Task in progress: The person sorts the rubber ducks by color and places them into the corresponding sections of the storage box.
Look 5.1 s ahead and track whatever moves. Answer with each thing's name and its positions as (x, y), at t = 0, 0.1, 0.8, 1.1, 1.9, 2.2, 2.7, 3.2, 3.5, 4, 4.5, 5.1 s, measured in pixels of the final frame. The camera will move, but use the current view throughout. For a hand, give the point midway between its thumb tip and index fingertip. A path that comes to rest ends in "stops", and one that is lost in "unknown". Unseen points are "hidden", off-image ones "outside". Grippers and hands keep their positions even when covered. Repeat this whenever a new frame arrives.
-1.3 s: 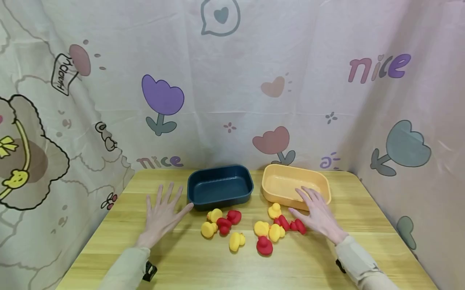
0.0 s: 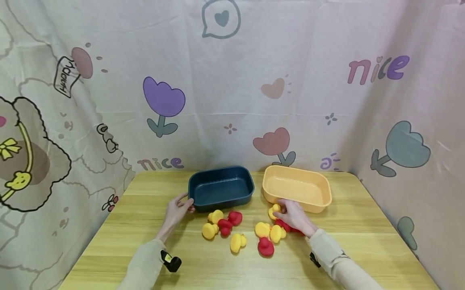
yellow rubber duck: (274, 212) (274, 212) (272, 213) (269, 209) (255, 195) (247, 192) (235, 188) (224, 187) (219, 188) stops
right hand: (271, 212) (270, 211) (267, 212) (265, 206) (250, 194) (242, 190) (230, 187) (220, 184) (214, 184) (211, 183) (223, 190) (245, 207)

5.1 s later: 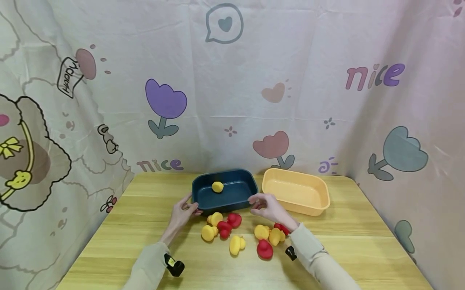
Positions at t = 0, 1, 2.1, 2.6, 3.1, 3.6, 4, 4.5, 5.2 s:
yellow rubber duck: (262, 232) (262, 232) (261, 232) (261, 231) (258, 225) (254, 214) (250, 207) (244, 195) (231, 184)
right hand: (245, 209) (257, 233) (257, 234) (256, 233) (252, 227) (249, 215) (245, 208) (238, 196) (226, 184)

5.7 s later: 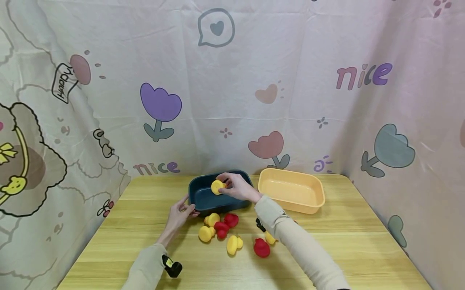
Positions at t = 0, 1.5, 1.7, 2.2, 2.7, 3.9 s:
yellow rubber duck: (217, 187) (200, 191) stops
right hand: (212, 187) (211, 192) (216, 194) (234, 203) (252, 217) (268, 236)

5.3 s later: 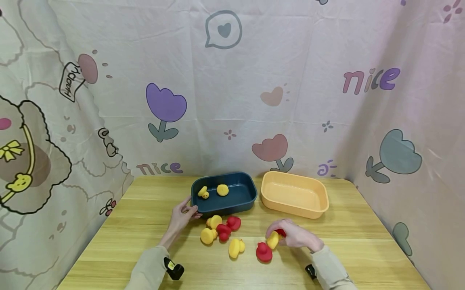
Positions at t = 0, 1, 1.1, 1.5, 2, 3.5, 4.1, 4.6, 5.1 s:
yellow rubber duck: (273, 240) (270, 235) (270, 234) (268, 228) (265, 218) (242, 189) (227, 190) (221, 193) (224, 203)
right hand: (270, 243) (265, 239) (265, 237) (262, 232) (259, 221) (235, 190) (219, 191) (213, 194) (212, 194)

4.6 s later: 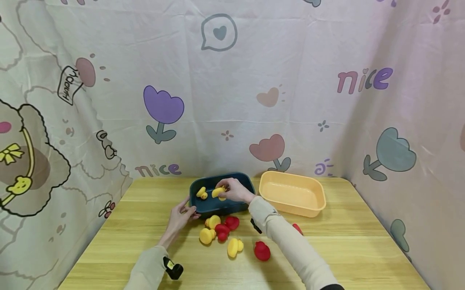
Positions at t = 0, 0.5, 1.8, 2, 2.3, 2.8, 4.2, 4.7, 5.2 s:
yellow rubber duck: (219, 193) (223, 203) stops
right hand: (211, 194) (211, 194) (230, 228) (229, 232) (228, 236) (228, 239) (229, 251) (229, 250) (227, 243)

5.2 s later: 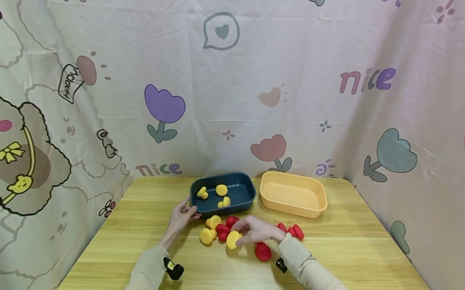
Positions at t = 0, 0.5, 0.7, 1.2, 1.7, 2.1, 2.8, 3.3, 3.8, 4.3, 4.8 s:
yellow rubber duck: (234, 240) (233, 230) (232, 225) (234, 210) (237, 196) (239, 186) (238, 177) (238, 178) (230, 187) stops
right hand: (228, 243) (227, 232) (227, 228) (230, 212) (233, 198) (236, 187) (234, 178) (234, 178) (237, 177) (234, 185) (226, 200)

